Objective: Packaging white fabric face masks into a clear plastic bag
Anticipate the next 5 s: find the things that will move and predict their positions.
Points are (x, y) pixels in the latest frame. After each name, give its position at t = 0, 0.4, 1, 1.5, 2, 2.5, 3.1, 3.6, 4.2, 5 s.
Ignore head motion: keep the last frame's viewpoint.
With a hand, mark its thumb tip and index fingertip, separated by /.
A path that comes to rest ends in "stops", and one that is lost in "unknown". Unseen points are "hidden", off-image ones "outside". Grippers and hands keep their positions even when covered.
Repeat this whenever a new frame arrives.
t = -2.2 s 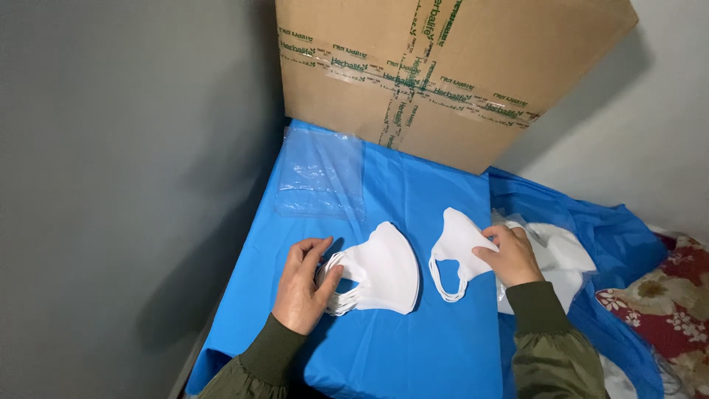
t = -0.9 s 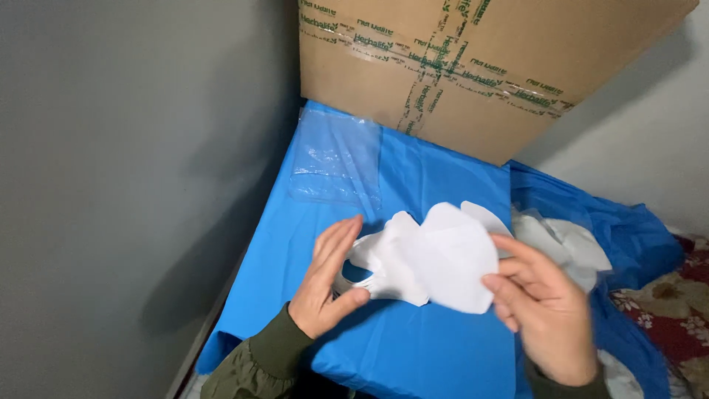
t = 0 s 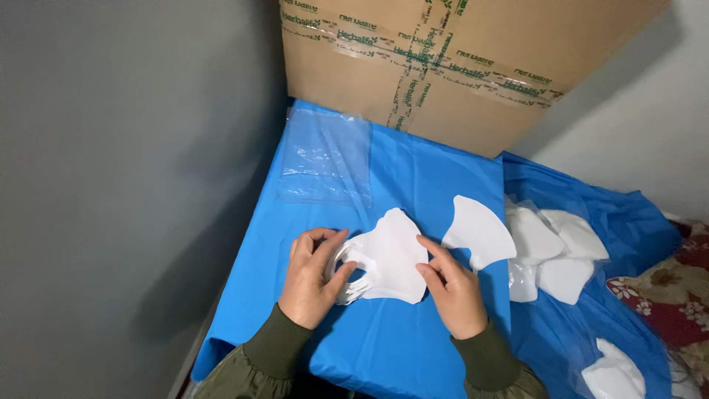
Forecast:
white face mask: (479, 231) (479, 231) (480, 231) (480, 228) (480, 230) (471, 246) (398, 266) (402, 272) (426, 270) (426, 270)
white face mask: hidden hidden hidden hidden hidden (492, 230) (492, 230) (492, 230) (479, 230) (464, 290)
left hand: (352, 264)/(347, 232) (337, 260)/(345, 237) (343, 256)/(339, 229) (343, 257)/(342, 231) (349, 260)/(346, 231) (360, 286)/(349, 226) (339, 255)/(341, 229) (344, 260)/(344, 233) (348, 257)/(343, 227) (378, 293)/(361, 211)
right hand: (421, 269)/(420, 238) (420, 268)/(414, 247) (482, 240)/(506, 210) (482, 246)/(506, 208) (484, 245)/(501, 220) (491, 260)/(500, 298) (419, 267)/(425, 229) (415, 269)/(413, 240) (475, 240)/(498, 206) (437, 288)/(446, 220)

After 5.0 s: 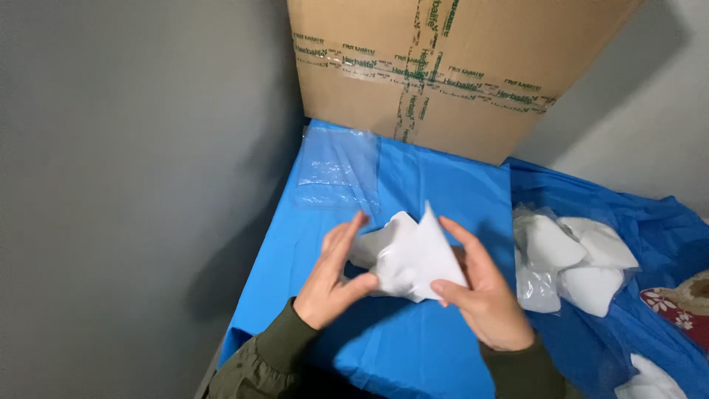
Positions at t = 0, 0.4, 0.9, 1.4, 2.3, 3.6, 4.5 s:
stack of white face masks: (385, 249) (385, 249) (390, 263) (392, 266) (373, 294) (373, 297) (361, 307)
white face mask: (420, 259) (411, 245) (396, 255) (400, 259) hidden hidden hidden
left hand: (372, 283)/(361, 213) (355, 245)/(358, 223) (354, 255)/(348, 225) (394, 260)/(372, 241) (380, 298)/(369, 284) (392, 308)/(367, 286) (316, 282)/(307, 251)
right hand: (431, 282)/(442, 220) (428, 259)/(425, 235) (419, 264)/(418, 247) (419, 269)/(432, 243) (384, 308)/(409, 268) (398, 315)/(417, 259) (398, 303)/(406, 263)

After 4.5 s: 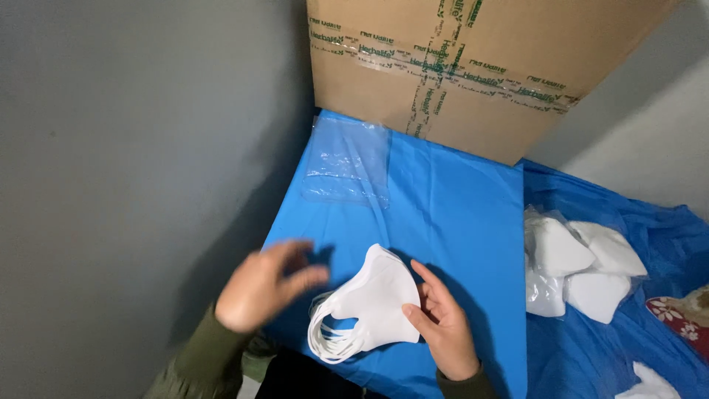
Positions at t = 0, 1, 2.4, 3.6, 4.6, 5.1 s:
stack of white face masks: (371, 305) (361, 303) (363, 298) (369, 255) (342, 219) (344, 222)
clear plastic bag: (348, 160) (372, 227) (364, 226) (361, 224) (338, 227) (344, 229)
left hand: (324, 277)/(316, 245) (349, 255)/(345, 255) (357, 279)/(356, 250) (339, 271)/(325, 234) (321, 277)/(319, 236) (344, 271)/(328, 231)
right hand: (406, 302)/(415, 261) (398, 302)/(396, 264) (399, 294)/(383, 270) (415, 257)/(371, 232) (371, 248)/(357, 220) (376, 273)/(356, 248)

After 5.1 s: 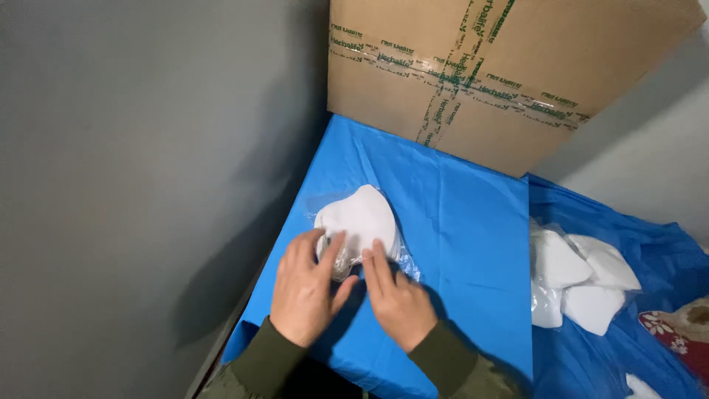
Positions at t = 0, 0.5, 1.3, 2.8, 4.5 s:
stack of white face masks: (357, 226) (360, 227) (366, 240) (373, 262) hidden
clear plastic bag: (359, 233) (361, 237) (365, 250) (372, 265) hidden
left hand: (355, 275)/(342, 234) (354, 283)/(349, 247) (353, 289)/(361, 269) (353, 287)/(368, 266) (373, 320)/(382, 297)
right hand: (386, 278)/(368, 252) (392, 319)/(372, 288) (429, 326)/(396, 285) (420, 263)/(430, 234) unknown

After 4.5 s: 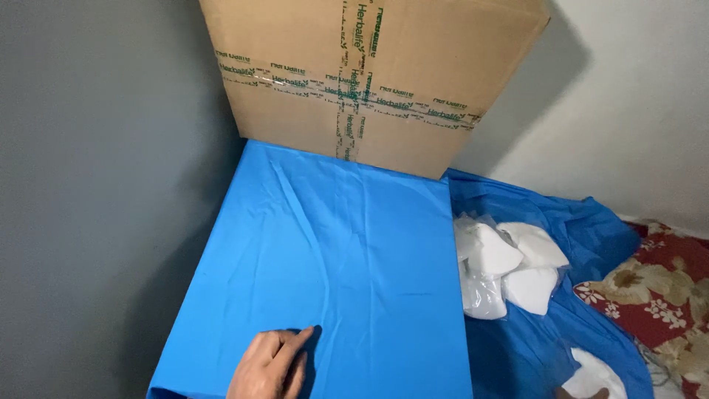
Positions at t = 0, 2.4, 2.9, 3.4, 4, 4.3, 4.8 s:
clear plastic bag: (593, 370) hidden hidden (494, 292) (351, 241) (338, 185) (286, 171)
bundle of white face masks: (595, 376) hidden hidden (482, 298) (322, 232) (330, 240) (382, 228)

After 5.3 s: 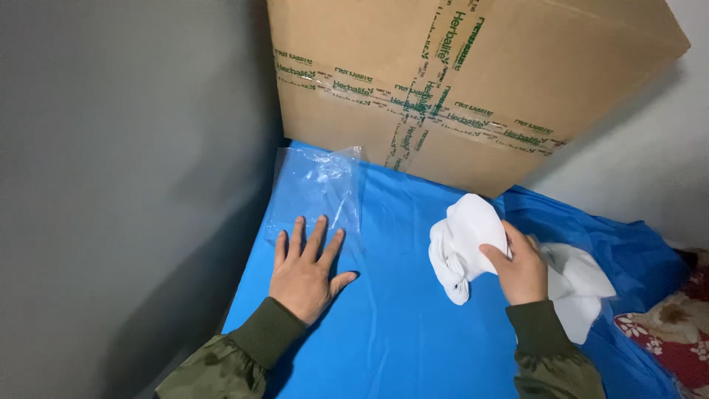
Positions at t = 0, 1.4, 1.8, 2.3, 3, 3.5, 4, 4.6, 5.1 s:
white face mask: hidden (475, 232) (475, 232) (475, 232) (475, 229) (441, 268) (396, 298) (384, 296) (384, 296)
left hand: (357, 276)/(342, 230) (327, 308)/(328, 303) (329, 311)/(333, 294) (339, 314)/(333, 291) (336, 312)/(331, 290) (348, 313)/(338, 261) (339, 311)/(343, 284) (327, 288)/(330, 281) (330, 291)/(334, 284)
right hand: (484, 246)/(503, 224) (416, 326)/(410, 304) (417, 328)/(413, 300) (494, 257)/(521, 225) (481, 258)/(508, 222) (478, 291)/(473, 301) (429, 323)/(433, 284) (415, 316)/(410, 292) (398, 342)/(410, 299)

